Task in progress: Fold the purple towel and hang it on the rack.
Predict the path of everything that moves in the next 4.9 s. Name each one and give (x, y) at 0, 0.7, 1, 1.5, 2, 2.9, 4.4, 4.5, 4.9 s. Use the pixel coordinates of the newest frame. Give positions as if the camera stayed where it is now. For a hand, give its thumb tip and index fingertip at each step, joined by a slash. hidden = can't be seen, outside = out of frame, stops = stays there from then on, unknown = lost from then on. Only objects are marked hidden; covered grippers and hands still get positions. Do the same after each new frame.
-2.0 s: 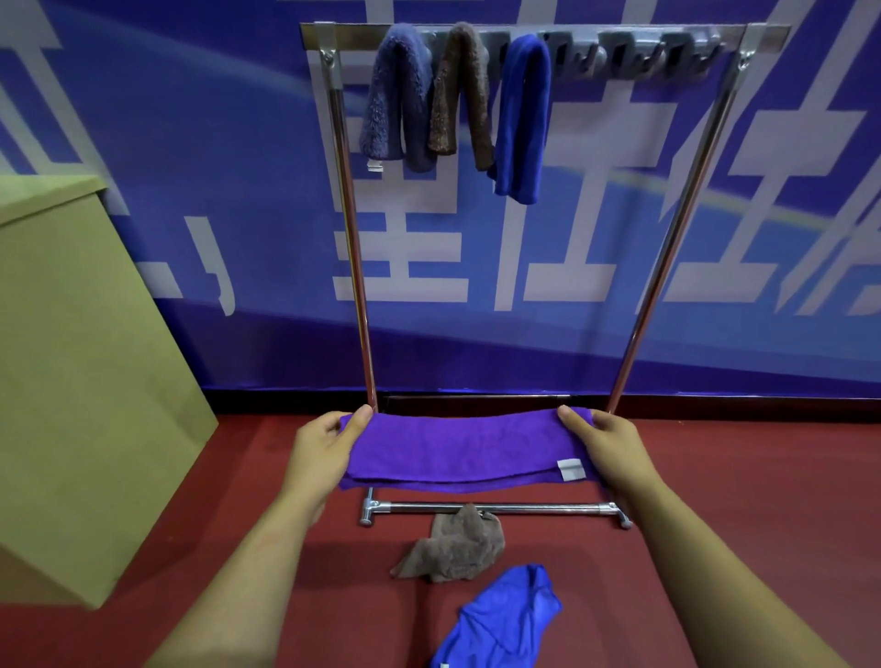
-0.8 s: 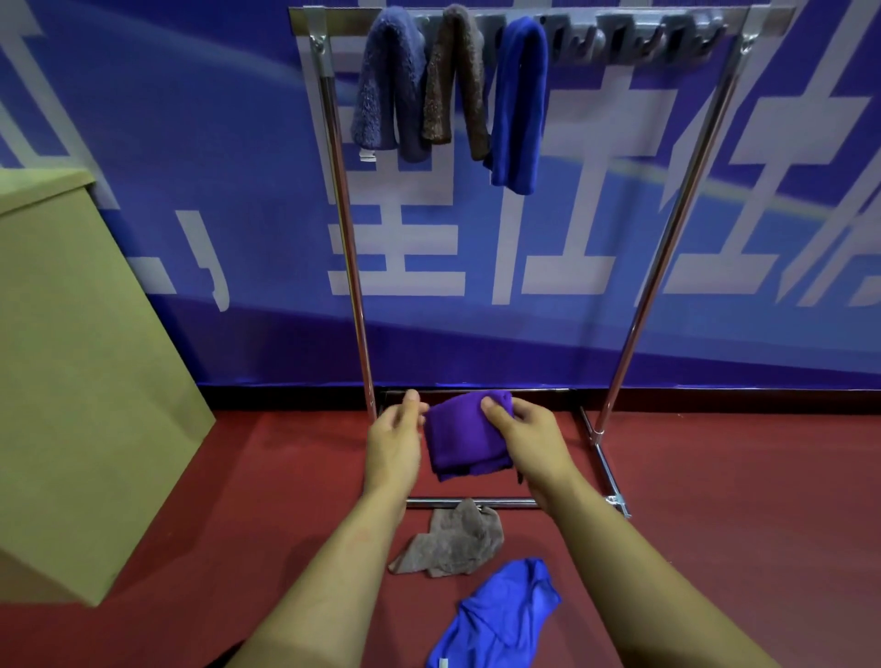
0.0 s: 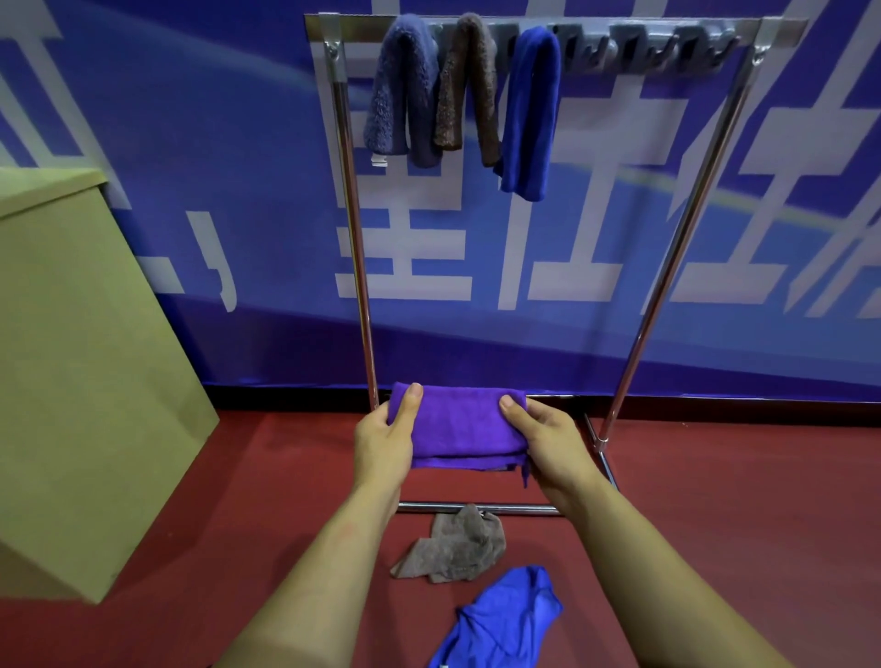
purple towel: (460, 426) (440, 449) (467, 450) (492, 385) (507, 313) (671, 38) (609, 66) (611, 54) (594, 89)
left hand: (418, 385)/(426, 416) (420, 383)/(423, 381) (440, 400)/(424, 390) (486, 387)/(490, 364) (493, 311)/(515, 327) (614, 27)/(637, 8) (574, 46)/(584, 71) (571, 34)/(577, 57) (581, 75)/(586, 105)
right hand: (501, 401)/(485, 407) (465, 418)/(457, 404) (474, 420)/(470, 419) (500, 379)/(481, 375) (533, 295)/(510, 329) (758, 27)/(727, 36) (659, 25)/(637, 50) (668, 14)/(646, 35) (633, 75)/(613, 100)

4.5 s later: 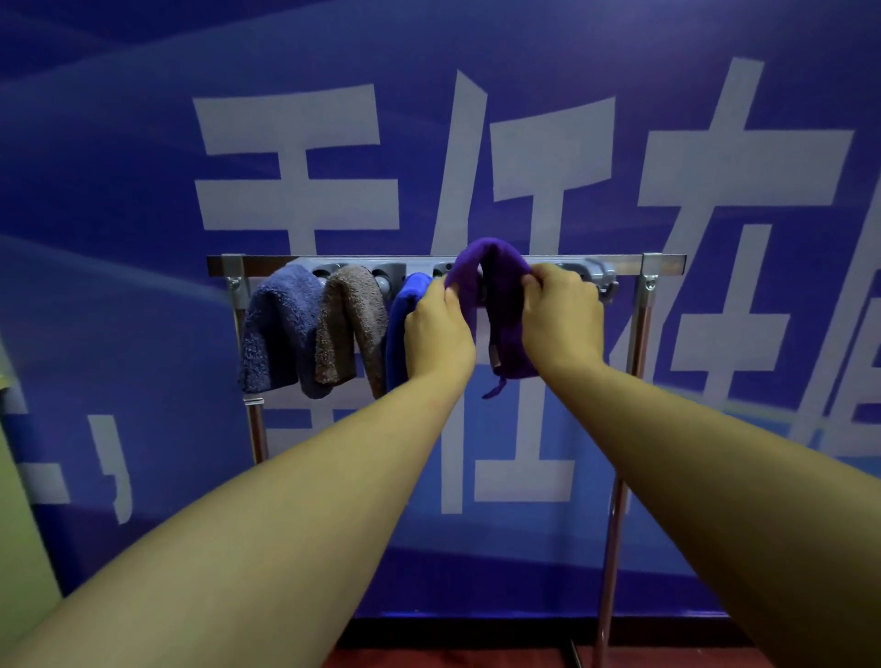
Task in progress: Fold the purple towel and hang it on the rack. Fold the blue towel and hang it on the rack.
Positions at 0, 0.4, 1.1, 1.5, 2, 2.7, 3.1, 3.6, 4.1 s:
purple towel: (496, 296) (486, 324) (491, 331) stops
left hand: (445, 287)/(459, 302) (464, 318)/(475, 343) (469, 352)/(468, 330) (448, 562)/(442, 522) outside outside outside outside outside
right hand: (536, 271)/(524, 283) (516, 319)/(503, 338) (518, 340)/(526, 319) (498, 547)/(509, 511) outside outside outside outside outside

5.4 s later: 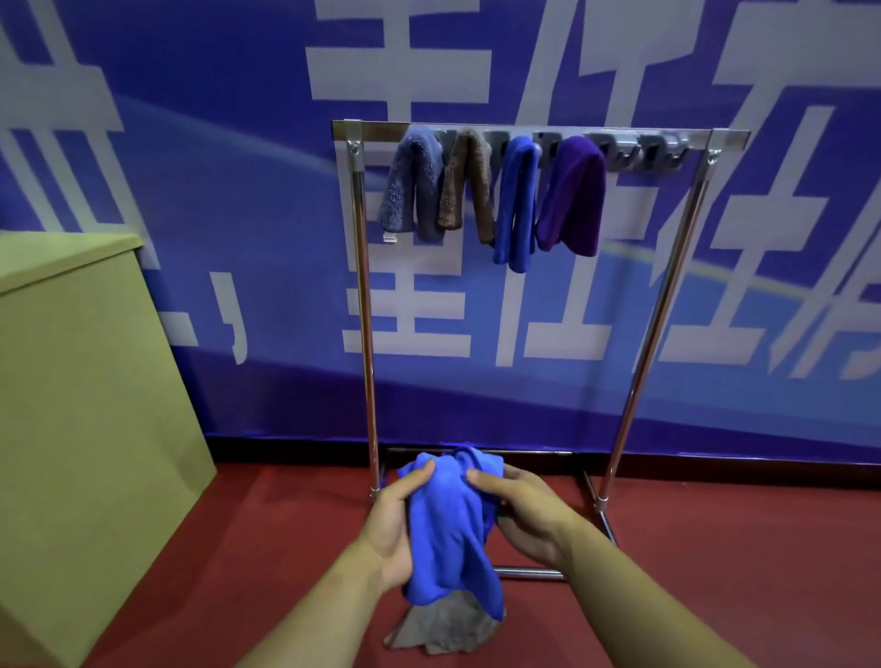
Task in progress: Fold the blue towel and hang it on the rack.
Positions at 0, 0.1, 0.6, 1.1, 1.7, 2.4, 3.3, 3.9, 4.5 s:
blue towel: (452, 530) (453, 534) (458, 523) (460, 517) (467, 512) (470, 489) (474, 475) (472, 493) (469, 496)
left hand: (443, 471)/(464, 481) (442, 472)/(470, 487) (397, 456)/(418, 460) (363, 450)/(383, 474) (373, 471)/(379, 460) (362, 457)/(360, 443) (360, 441)/(358, 430) (356, 442)/(357, 425) (374, 461)/(335, 424)
right hand: (465, 478)/(458, 472) (462, 485)/(457, 488) (509, 487)/(500, 504) (569, 454)/(545, 479) (563, 475)/(555, 459) (572, 453)/(575, 443) (589, 441)/(593, 433) (581, 446)/(587, 430) (569, 464)/(577, 446)

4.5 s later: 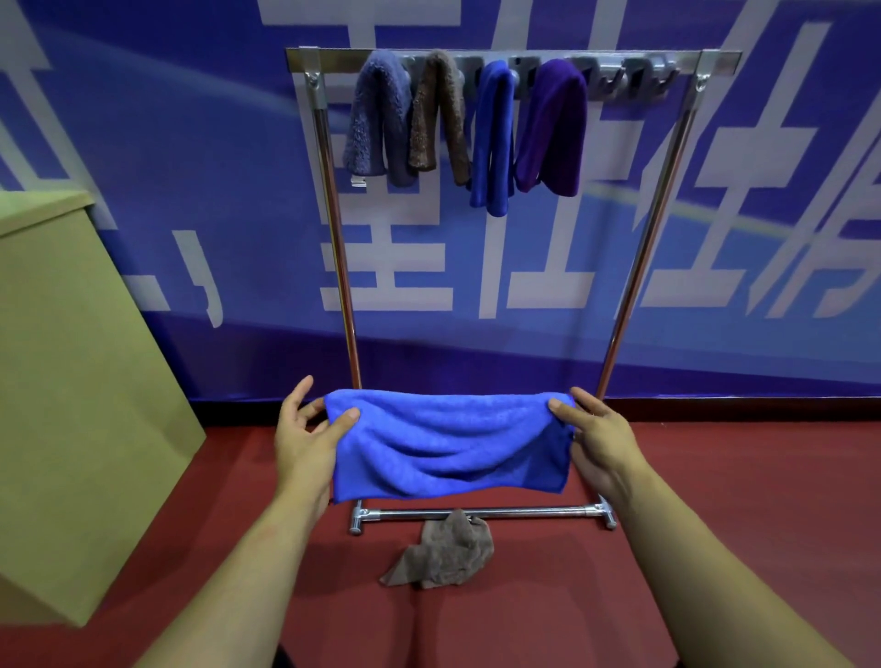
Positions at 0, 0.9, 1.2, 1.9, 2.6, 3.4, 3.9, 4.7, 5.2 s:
blue towel: (452, 442) (458, 438) (456, 460) (453, 418) (455, 429) (456, 426) (457, 423) (457, 487) (459, 471)
left hand: (355, 413)/(313, 379) (333, 390)/(341, 404) (338, 400)/(335, 406) (325, 397)/(322, 387) (349, 414)/(327, 400) (326, 390)/(333, 409) (326, 388)/(334, 410) (393, 408)/(395, 427) (436, 405)/(448, 429)
right hand: (549, 407)/(558, 390) (571, 380)/(575, 386) (560, 388)/(572, 390) (569, 381)/(575, 377) (545, 408)/(566, 391) (562, 378)/(573, 414) (569, 377)/(573, 411) (502, 414)/(510, 433) (467, 405)/(469, 441)

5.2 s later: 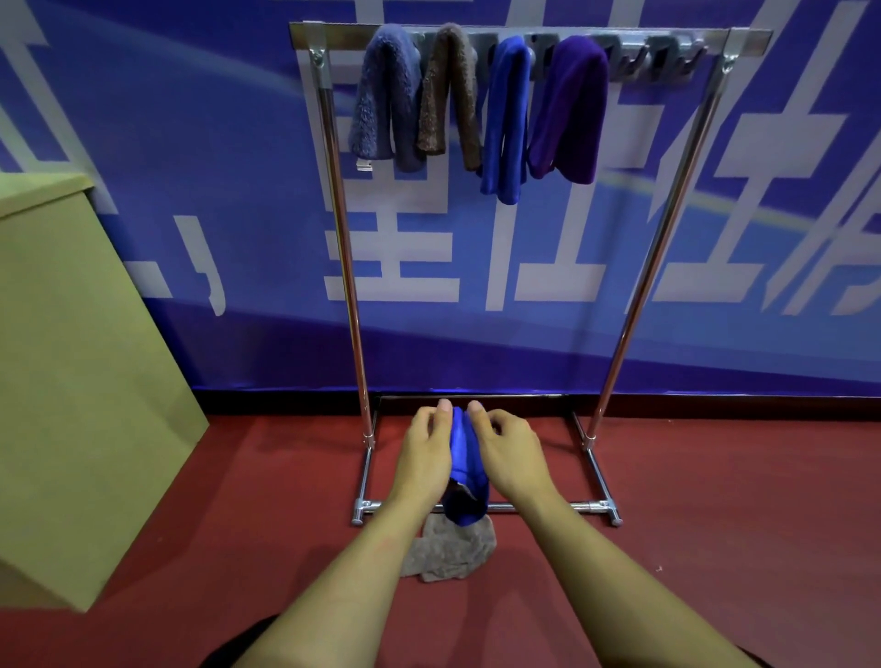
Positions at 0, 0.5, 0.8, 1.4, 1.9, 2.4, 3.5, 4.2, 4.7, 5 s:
blue towel: (465, 468) (479, 442) (458, 424) (461, 422) (466, 401) (444, 406) (698, 146) (690, 38) (637, 92) (638, 108)
left hand: (443, 400)/(454, 425) (422, 394)/(462, 415) (406, 387)/(431, 418) (408, 378)/(395, 423) (421, 394)/(429, 391) (411, 334)/(430, 342) (681, 110)/(700, 101) (644, 34)/(637, 20) (611, 105)/(616, 91) (632, 107)/(628, 142)
right hand: (474, 401)/(476, 438) (486, 407)/(485, 426) (490, 392)/(471, 400) (510, 376)/(520, 413) (526, 378)/(507, 399) (465, 353)/(449, 357) (768, 95)/(742, 95) (739, 29)/(717, 34) (669, 101)/(657, 116) (666, 108)/(651, 108)

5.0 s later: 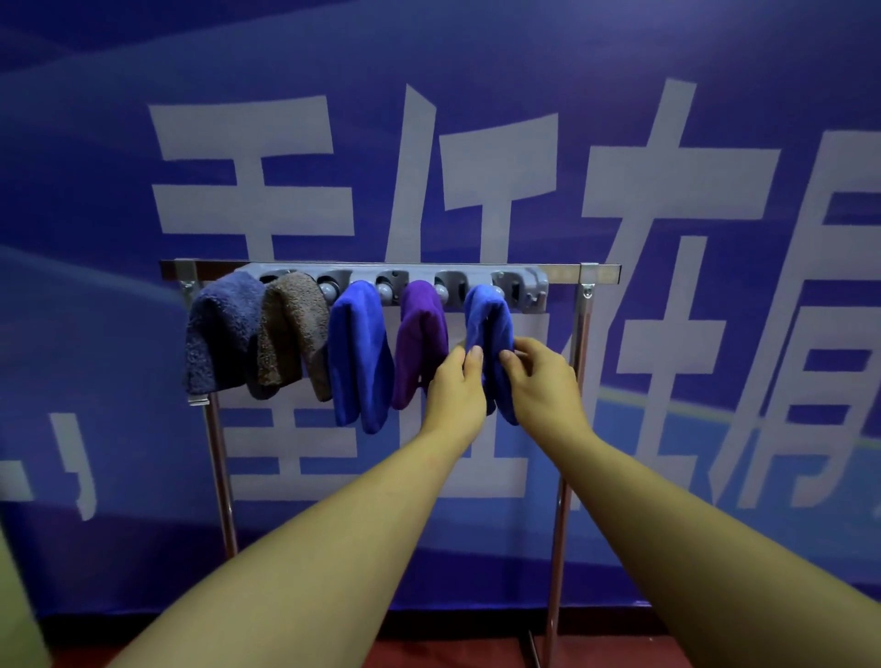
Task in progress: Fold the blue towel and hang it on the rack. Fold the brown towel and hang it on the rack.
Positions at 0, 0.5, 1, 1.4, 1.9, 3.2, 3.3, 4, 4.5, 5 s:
left hand: (475, 347)/(479, 378) (427, 413)/(423, 386) outside outside outside outside outside outside outside outside
right hand: (509, 349)/(500, 344) (474, 408)/(485, 377) outside outside outside outside outside outside outside outside

